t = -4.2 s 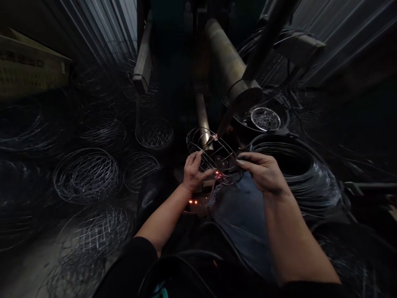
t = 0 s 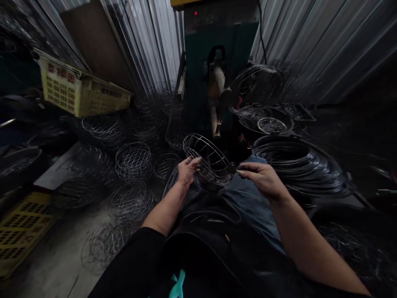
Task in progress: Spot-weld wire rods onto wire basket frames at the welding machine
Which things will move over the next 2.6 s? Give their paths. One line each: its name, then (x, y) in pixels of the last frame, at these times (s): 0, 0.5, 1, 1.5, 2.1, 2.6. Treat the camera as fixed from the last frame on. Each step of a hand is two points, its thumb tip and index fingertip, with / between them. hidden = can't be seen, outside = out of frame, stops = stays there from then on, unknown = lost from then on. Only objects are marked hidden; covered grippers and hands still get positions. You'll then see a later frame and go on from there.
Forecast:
round wire basket with crossed rods: (208, 159) (191, 156) (177, 162) (173, 162) (174, 159) (174, 159)
left hand: (201, 158)/(198, 159) (180, 152)/(183, 158) (164, 158)/(172, 164) (160, 160)/(172, 161) (163, 159)/(177, 160) (165, 159)/(181, 159)
right hand: (236, 171)/(237, 169) (228, 176)/(229, 172) (229, 184)/(230, 179) (229, 187)/(229, 183) (232, 194)/(232, 192) (234, 194)/(233, 191)

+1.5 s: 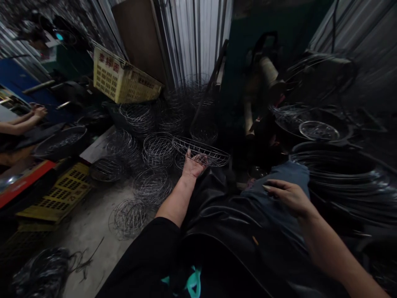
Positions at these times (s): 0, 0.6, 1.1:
left hand: (188, 149)/(200, 152) (191, 149)/(205, 151) (194, 149)/(209, 151)
right hand: (262, 187)/(261, 184) (264, 195)/(263, 193) (266, 196)/(263, 193)

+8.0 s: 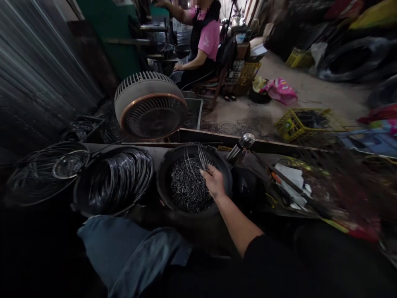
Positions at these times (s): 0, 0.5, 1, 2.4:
round wire basket frame with parallel rods: (200, 163) (197, 167) (185, 172) outside
right hand: (201, 170)/(201, 168) (198, 176)/(197, 171) (183, 196)/(177, 192) outside

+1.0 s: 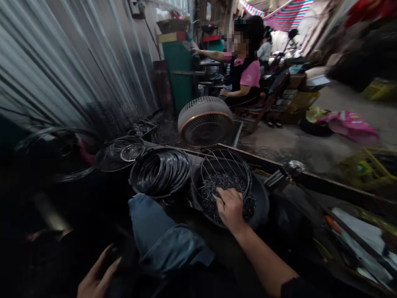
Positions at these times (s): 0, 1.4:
round wire basket frame with parallel rods: (226, 175) (94, 263)
left hand: (118, 258)/(111, 247) (74, 285)/(59, 271)
right hand: (220, 195)/(215, 190) (130, 257)/(124, 253)

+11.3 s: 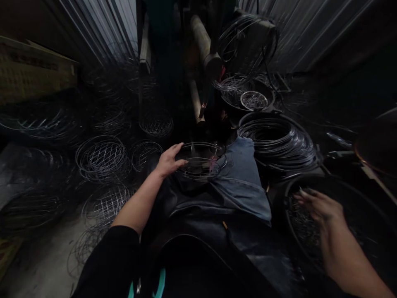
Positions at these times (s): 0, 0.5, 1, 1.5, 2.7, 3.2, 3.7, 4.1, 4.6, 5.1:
round wire basket frame with parallel rods: (200, 161) (200, 174) (202, 177) (191, 147) (187, 134) (191, 125) (201, 114) (202, 114) (201, 114) (197, 109)
left hand: (185, 161)/(184, 143) (210, 162)/(207, 144) (214, 194)/(219, 181) (193, 169)/(203, 163) (180, 144)/(159, 131) (183, 138)/(164, 128) (192, 129)/(176, 117) (185, 126)/(180, 122) (182, 118)/(180, 123) (182, 113)/(173, 109)

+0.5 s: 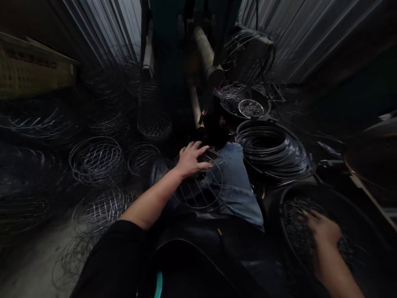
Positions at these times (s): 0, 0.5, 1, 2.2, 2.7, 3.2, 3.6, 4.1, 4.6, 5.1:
round wire basket frame with parallel rods: (198, 180) (201, 182) (191, 152) (187, 139) (192, 130) (201, 119) (202, 120) (201, 119) (198, 115) (202, 112)
left hand: (209, 168)/(207, 150) (212, 200)/(218, 187) (192, 174)/(202, 168) (180, 148)/(159, 135) (183, 142)/(164, 132) (193, 135)/(177, 121) (186, 131)/(180, 126) (182, 123)/(181, 127) (183, 118)/(175, 114) (186, 120)/(181, 113)

